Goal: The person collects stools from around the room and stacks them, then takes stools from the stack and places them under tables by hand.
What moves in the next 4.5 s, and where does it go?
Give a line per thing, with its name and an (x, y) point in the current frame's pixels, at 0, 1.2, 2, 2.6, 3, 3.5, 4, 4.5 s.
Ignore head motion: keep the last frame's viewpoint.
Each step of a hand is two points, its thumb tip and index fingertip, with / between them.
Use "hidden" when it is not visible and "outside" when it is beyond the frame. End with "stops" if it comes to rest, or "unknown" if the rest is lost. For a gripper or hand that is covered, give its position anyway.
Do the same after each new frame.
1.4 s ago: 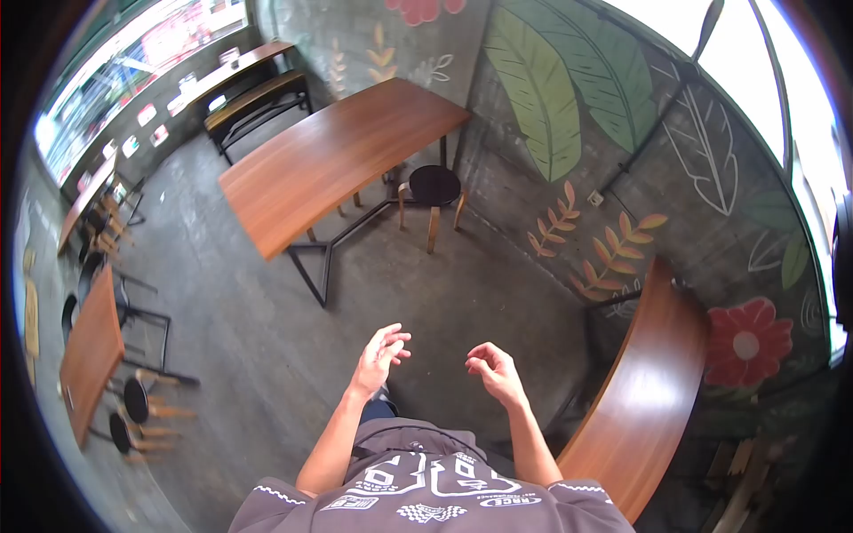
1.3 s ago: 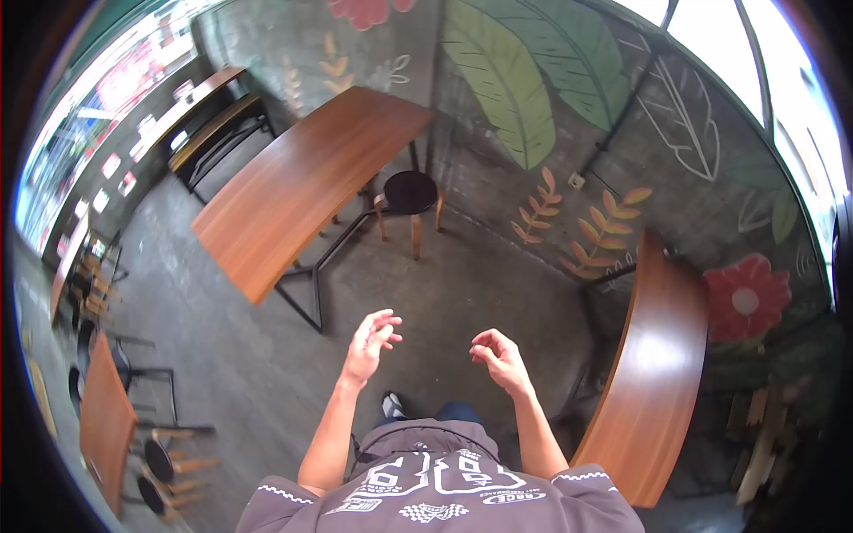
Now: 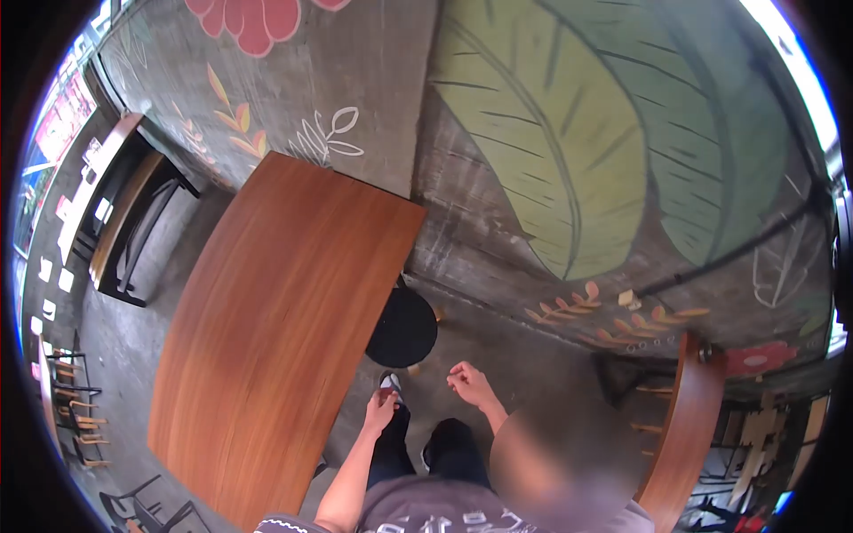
round black stool with wooden legs: (400, 328) (438, 380) outside outside hidden hidden hidden hidden
left hand: (395, 394)/(393, 392) (407, 376)/(386, 374) outside outside unknown
right hand: (450, 377)/(453, 373) (465, 371)/(482, 377) outside unknown

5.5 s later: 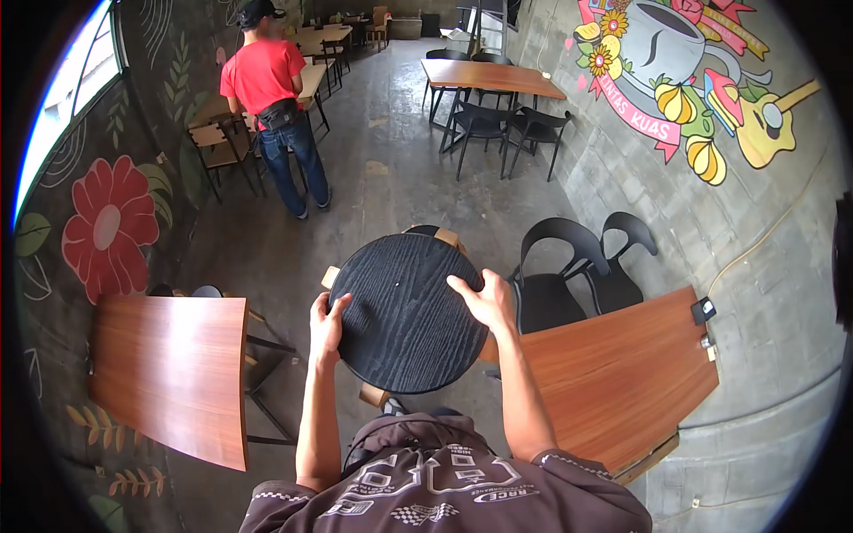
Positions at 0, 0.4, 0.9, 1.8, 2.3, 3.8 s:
round black stool with wooden legs: (408, 312) (422, 247) (459, 197) (446, 174) (436, 163) (444, 161)
left hand: (345, 295)/(339, 295) (368, 240)/(361, 242) (415, 207)/(409, 217) (411, 187)/(403, 196) (402, 163)/(396, 173) (427, 153)/(414, 159)
right hand: (450, 280)/(477, 288) (458, 216)/(484, 226) (469, 185)/(486, 191) (446, 163)/(454, 161) (447, 156)/(461, 166) (465, 175)/(477, 190)

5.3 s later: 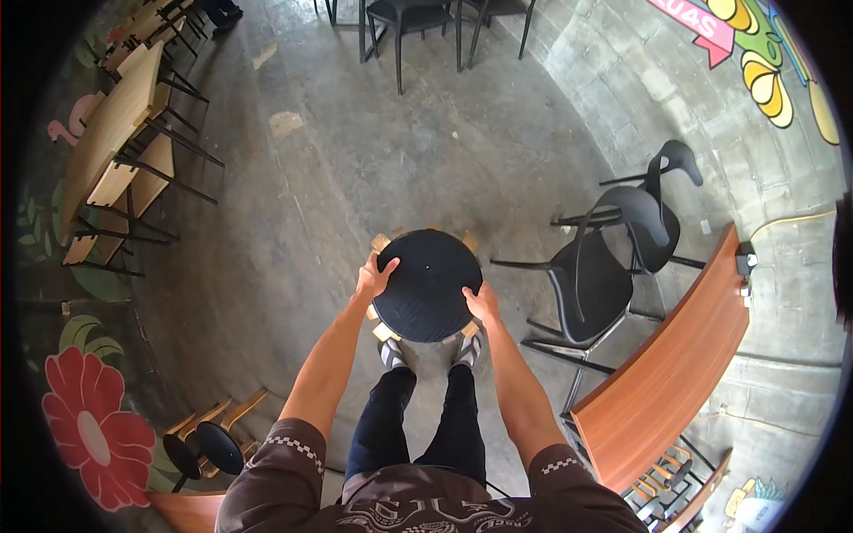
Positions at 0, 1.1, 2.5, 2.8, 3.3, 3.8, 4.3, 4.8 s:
left hand: (399, 258)/(378, 255) (350, 466)/(346, 452) outside outside outside outside outside outside
right hand: (464, 286)/(481, 285) (427, 421)/(426, 407) outside outside outside outside outside outside

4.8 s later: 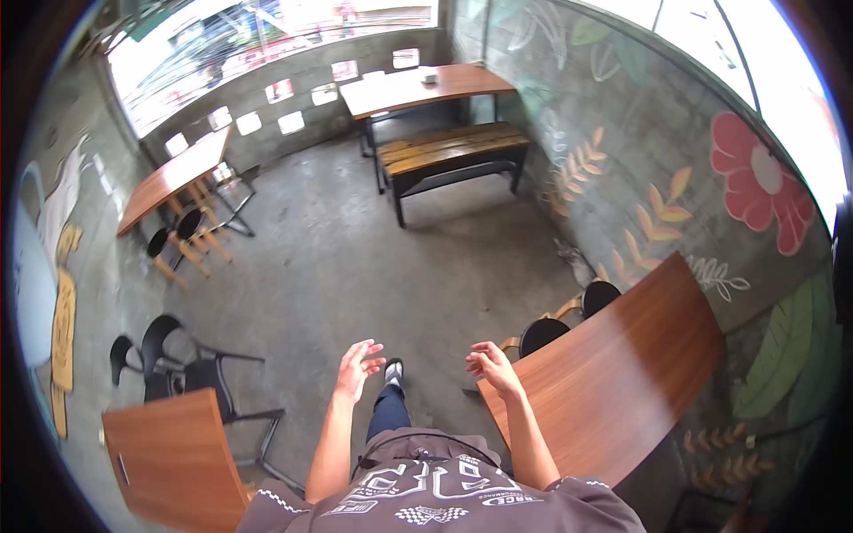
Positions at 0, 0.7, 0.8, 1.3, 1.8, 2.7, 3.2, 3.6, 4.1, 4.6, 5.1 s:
round black stool with wooden legs: (544, 336) (544, 336) (544, 336) (544, 336) (544, 336) (526, 338) (538, 326) (523, 286) (473, 245) (371, 258) (323, 319)
left hand: (364, 346)/(373, 342) (469, 218)/(476, 224) (489, 214)/(494, 221) (564, 204)/(566, 212) (614, 231)/(612, 241) (559, 340)/(562, 345) (565, 316)/(563, 310) (550, 267)/(548, 265) (507, 222)/(510, 227) (408, 239)/(421, 242) (363, 303)/(379, 298)
right hand: (474, 353)/(473, 348) (522, 278)/(523, 281) (532, 276)/(532, 279) (578, 270)/(576, 273) (581, 287)/(578, 287) (517, 364)/(512, 369) (532, 345)/(519, 342) (514, 300)/(499, 300) (445, 243)/(431, 246) (324, 254)/(319, 255) (269, 317)/(268, 318)

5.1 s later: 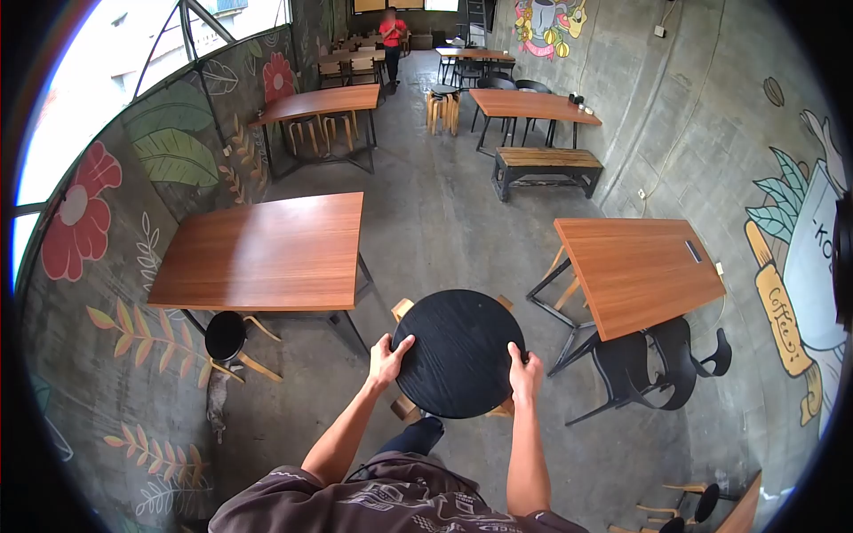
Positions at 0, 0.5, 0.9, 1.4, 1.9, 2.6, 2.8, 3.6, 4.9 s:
round black stool with wooden legs: (458, 353) (475, 267) (477, 215) (483, 160) (484, 136) (475, 105) (469, 96) (445, 73) (439, 53)
left hand: (411, 337)/(397, 350) (436, 247)/(424, 263) (441, 199)/(431, 211) (454, 145)/(447, 155) (457, 124)/(453, 132) (454, 93)/(452, 102) (449, 86)/(447, 94) (429, 66)/(429, 70) (428, 48)/(428, 52)
right hand: (512, 344)/(518, 359) (520, 250)/(523, 267) (515, 196)/(520, 212) (512, 143)/(519, 156) (508, 120)/(514, 132) (492, 93)/(498, 100) (484, 83)/(490, 92) (458, 63)/(462, 69) (447, 44)/(452, 48)

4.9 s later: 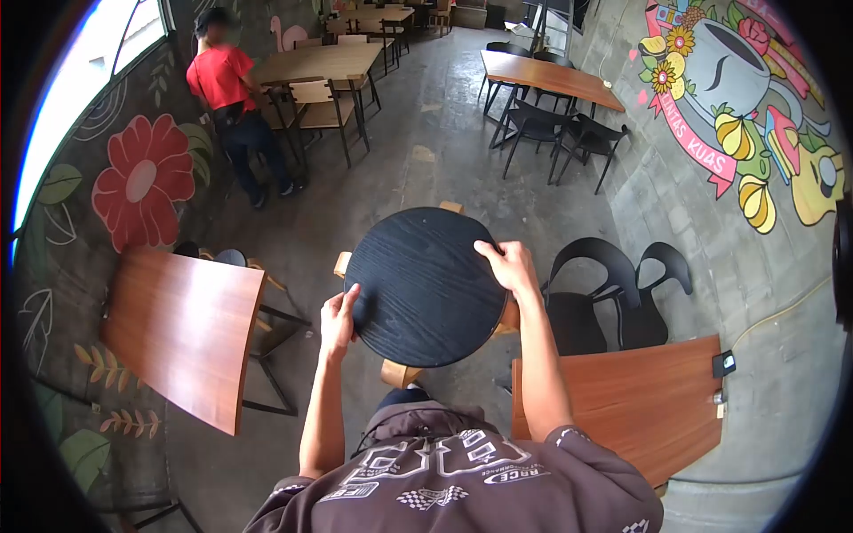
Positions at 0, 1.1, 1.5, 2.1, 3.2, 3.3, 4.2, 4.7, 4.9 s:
round black stool with wooden legs: (426, 286) (480, 192) (482, 198) (479, 191) (464, 231) (461, 235) (454, 238) (454, 238) hidden
left hand: (356, 284)/(361, 305) (474, 220)/(471, 230) (484, 224)/(481, 237) (483, 210)/(480, 222) (455, 251)/(451, 264) (454, 255)/(449, 268) (392, 271)/(385, 275) (320, 494)/(313, 489) outside
right hand: (478, 242)/(499, 264) (483, 158)/(496, 161) (481, 167)/(490, 167) (478, 159)/(488, 163) (472, 207)/(479, 206) (471, 211)/(477, 210) (422, 224)/(415, 225) (300, 374)/(298, 380) (268, 434)/(271, 438)

